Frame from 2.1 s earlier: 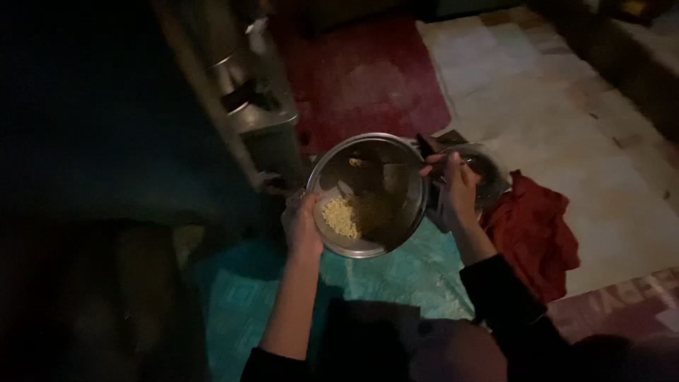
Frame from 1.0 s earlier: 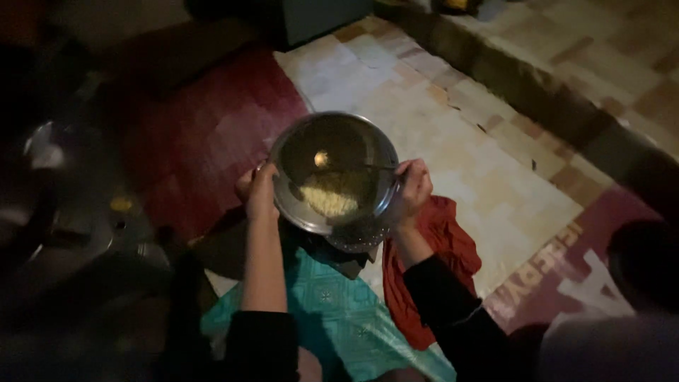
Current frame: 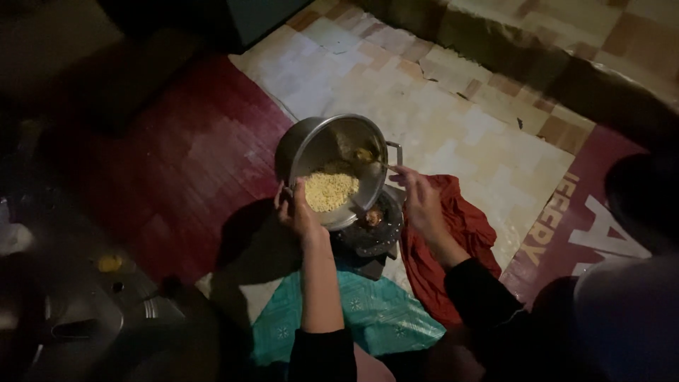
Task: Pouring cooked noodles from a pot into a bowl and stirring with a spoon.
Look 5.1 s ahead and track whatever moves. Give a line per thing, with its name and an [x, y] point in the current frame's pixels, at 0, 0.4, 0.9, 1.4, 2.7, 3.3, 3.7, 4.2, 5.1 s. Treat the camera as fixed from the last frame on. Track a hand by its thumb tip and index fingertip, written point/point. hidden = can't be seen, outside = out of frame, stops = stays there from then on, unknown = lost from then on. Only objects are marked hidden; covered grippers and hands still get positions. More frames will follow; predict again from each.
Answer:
steel cooking pot with noodles: [333, 171] [339, 169] [332, 171] [333, 176] [314, 167] [304, 164] [306, 164] [314, 165] [321, 164]
metal spoon: [383, 163] [370, 170] [359, 190] [366, 196] [382, 189] [395, 191] [387, 178] [367, 178] [358, 190]
left hand: [298, 179]/[285, 180] [299, 181]/[291, 178] [299, 181]/[295, 176] [297, 178]/[297, 179] [274, 175]/[263, 178] [268, 174]/[254, 174] [268, 173]/[256, 173] [278, 177]/[265, 174] [286, 178]/[273, 175]
right hand: [408, 173]/[396, 167] [386, 188]/[383, 177] [377, 195]/[369, 192] [388, 193]/[373, 195] [412, 184]/[396, 185] [417, 186]/[402, 190] [405, 186]/[398, 183] [381, 189]/[376, 180] [389, 188]/[375, 188]

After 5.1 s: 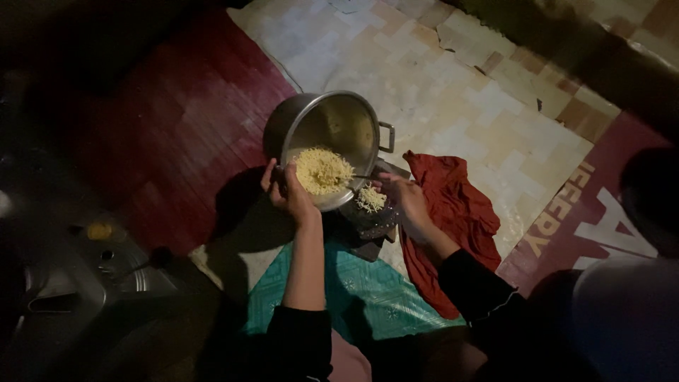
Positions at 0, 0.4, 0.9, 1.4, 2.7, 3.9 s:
steel cooking pot with noodles: [326, 150] [309, 145] [302, 143] [305, 145] [336, 150] [303, 140]
metal spoon: [363, 177] [384, 169] [391, 178] [385, 168] [354, 179] [391, 171]
left hand: [289, 163]/[275, 159] [275, 162]/[260, 160] [268, 162]/[252, 159] [273, 164]/[257, 158] [294, 159]/[289, 155] [270, 155]/[254, 154]
right hand: [395, 177]/[380, 176] [422, 166]/[400, 168] [403, 183]/[398, 179] [421, 166]/[406, 166] [382, 181]/[368, 176] [413, 168]/[401, 169]

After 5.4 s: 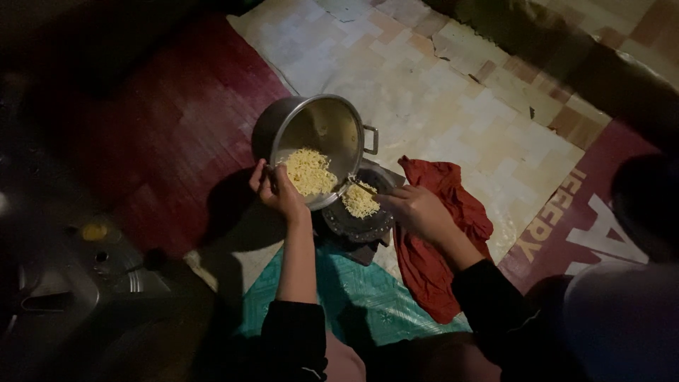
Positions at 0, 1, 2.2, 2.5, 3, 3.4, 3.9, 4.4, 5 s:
steel cooking pot with noodles: [312, 150] [335, 148] [295, 147] [300, 148] [300, 150] [301, 151] [304, 150] [325, 157] [336, 163]
metal spoon: [370, 191] [343, 182] [387, 177] [384, 179] [383, 180] [381, 183] [374, 166] [355, 181] [358, 186]
left hand: [277, 164]/[270, 159] [301, 165]/[298, 162] [262, 164]/[258, 160] [266, 165]/[252, 160] [264, 167]/[252, 163] [266, 167]/[256, 162] [268, 166]/[254, 163] [287, 165]/[273, 164] [291, 172]/[296, 172]
right hand: [393, 211]/[377, 196] [363, 178]/[351, 180] [403, 178]/[400, 175] [395, 194]/[391, 181] [401, 202]/[393, 190] [398, 209]/[386, 195] [418, 166]/[405, 165] [367, 174]/[367, 171] [375, 164]/[370, 174]

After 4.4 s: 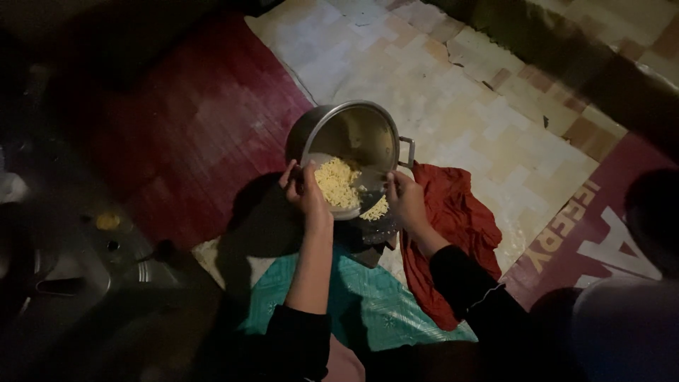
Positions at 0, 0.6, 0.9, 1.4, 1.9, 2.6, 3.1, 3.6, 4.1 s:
steel cooking pot with noodles: [346, 157] [356, 164] [351, 165] [339, 148] [321, 137] [315, 138] [315, 129] [325, 128] [351, 125]
metal spoon: [375, 183] [377, 187] [378, 179] [370, 157] [407, 142] [401, 163] [406, 139] [378, 149] [364, 157]
left hand: [309, 163]/[295, 162] [313, 170]/[316, 171] [303, 181]/[311, 195] [299, 166]/[306, 166] [278, 157]/[286, 158] [292, 161]/[294, 173] [289, 162]/[293, 179] [306, 161]/[305, 177] [333, 164]/[315, 149]
right hand: [387, 176]/[386, 173] [395, 167]/[389, 176] [392, 163]/[383, 181] [411, 145]/[394, 153] [457, 121]/[435, 134] [412, 157]/[411, 157] [447, 125]/[431, 137] [386, 156]/[391, 157] [401, 150]/[384, 157]

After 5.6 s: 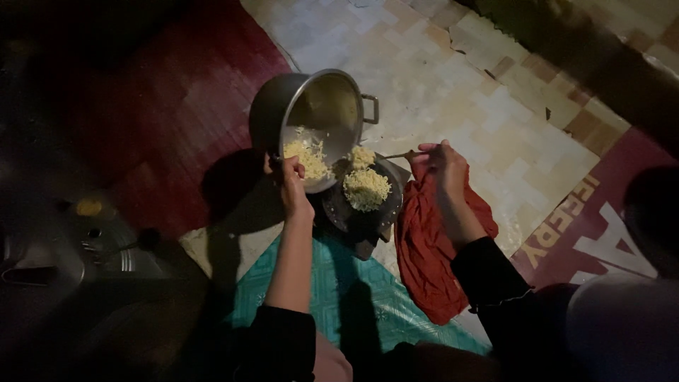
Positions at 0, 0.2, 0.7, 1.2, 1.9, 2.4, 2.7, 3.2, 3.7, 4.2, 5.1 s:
steel cooking pot with noodles: [311, 129] [305, 130] [313, 130] [315, 128] [321, 128] [335, 129] [327, 129] [318, 129] [332, 127] [351, 130] [313, 134]
metal spoon: [393, 157] [396, 165] [389, 168] [383, 155] [360, 156] [344, 163] [373, 154] [391, 172] [368, 149] [354, 162] [385, 157]
left hand: [293, 156]/[276, 150] [291, 158]/[277, 150] [294, 160]/[281, 149] [294, 159]/[273, 145] [303, 160]/[300, 171] [309, 160]/[289, 142] [310, 158]/[284, 142] [302, 158]/[277, 142] [311, 158]/[288, 142] [321, 163]/[302, 142] [291, 158]/[271, 148]
right hand: [446, 139]/[424, 147] [435, 144]/[414, 155] [408, 157]/[407, 165] [415, 145]/[400, 158] [371, 166]/[369, 163] [387, 153]/[368, 158] [428, 139]/[401, 148] [400, 166]/[400, 169] [384, 160]/[382, 147] [389, 157]/[372, 162] [433, 142]/[412, 151]

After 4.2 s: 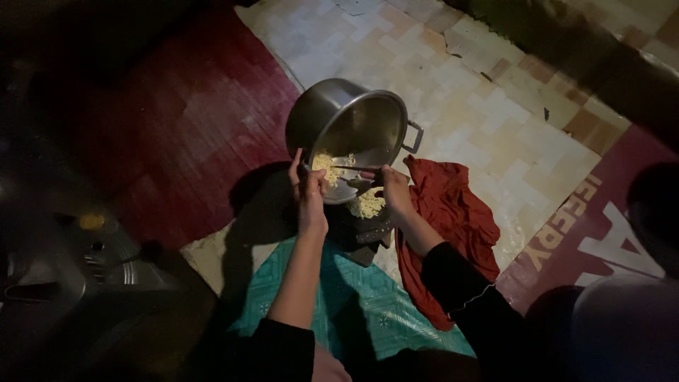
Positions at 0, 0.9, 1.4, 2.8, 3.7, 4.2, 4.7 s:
steel cooking pot with noodles: [349, 138] [312, 142] [306, 142] [336, 136] [340, 142] stops
metal spoon: [353, 169] [384, 163] [391, 166] [354, 159] [361, 151] [350, 155] [347, 165]
left hand: [320, 170]/[301, 150] [291, 166]/[271, 156] [287, 169]/[266, 157] [301, 172]/[286, 163] [305, 171]/[300, 176] [305, 171]/[305, 185] [301, 172]/[302, 185]
right hand: [387, 163]/[371, 169] [431, 147]/[410, 157] [430, 149]/[410, 160] [387, 161]/[378, 157] [383, 162]/[376, 154] [376, 165]/[367, 157] [376, 168]/[365, 167]

